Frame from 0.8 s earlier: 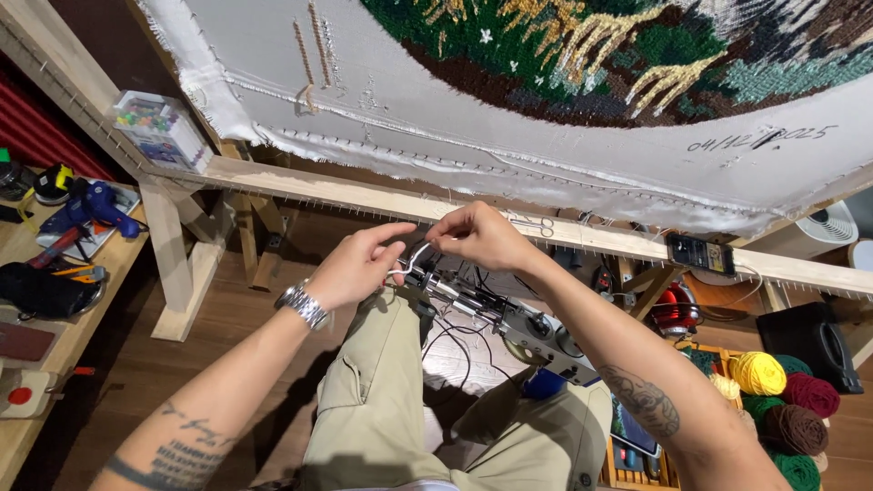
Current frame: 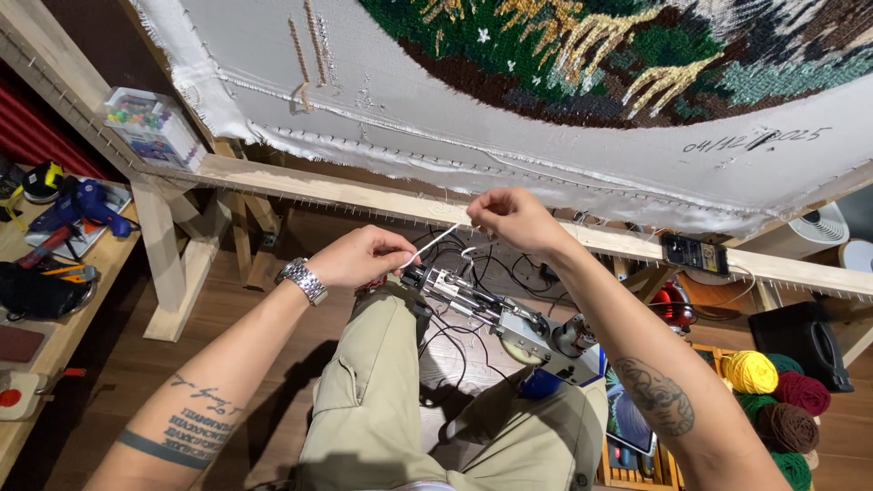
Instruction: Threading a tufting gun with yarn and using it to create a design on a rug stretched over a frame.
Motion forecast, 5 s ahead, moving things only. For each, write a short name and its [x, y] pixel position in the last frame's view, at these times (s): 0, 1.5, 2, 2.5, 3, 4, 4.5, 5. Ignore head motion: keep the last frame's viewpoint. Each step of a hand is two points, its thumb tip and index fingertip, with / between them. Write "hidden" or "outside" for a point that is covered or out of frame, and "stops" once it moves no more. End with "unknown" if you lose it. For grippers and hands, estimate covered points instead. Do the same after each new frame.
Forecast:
white yarn strand: [436, 241] [421, 261] [410, 261] [409, 258] [408, 255] [372, 268] [446, 259] [434, 242]
small metal needle threader: hidden [398, 259] [400, 257] [399, 257] [387, 267] [286, 306] [332, 279] [389, 247]
left hand: [403, 258]/[416, 261] [386, 274]/[396, 259] [396, 274]/[400, 256] [394, 263]/[399, 254] [382, 271]/[386, 265] [283, 292]/[285, 287] [230, 307]/[236, 307] [401, 228]/[405, 219]
right hand: [476, 217]/[467, 217] [432, 256]/[429, 255] [419, 256]/[421, 257] [421, 259]/[421, 257] [416, 240]/[412, 234] [449, 261]/[453, 267] [458, 249]/[466, 253] [426, 214]/[420, 189]

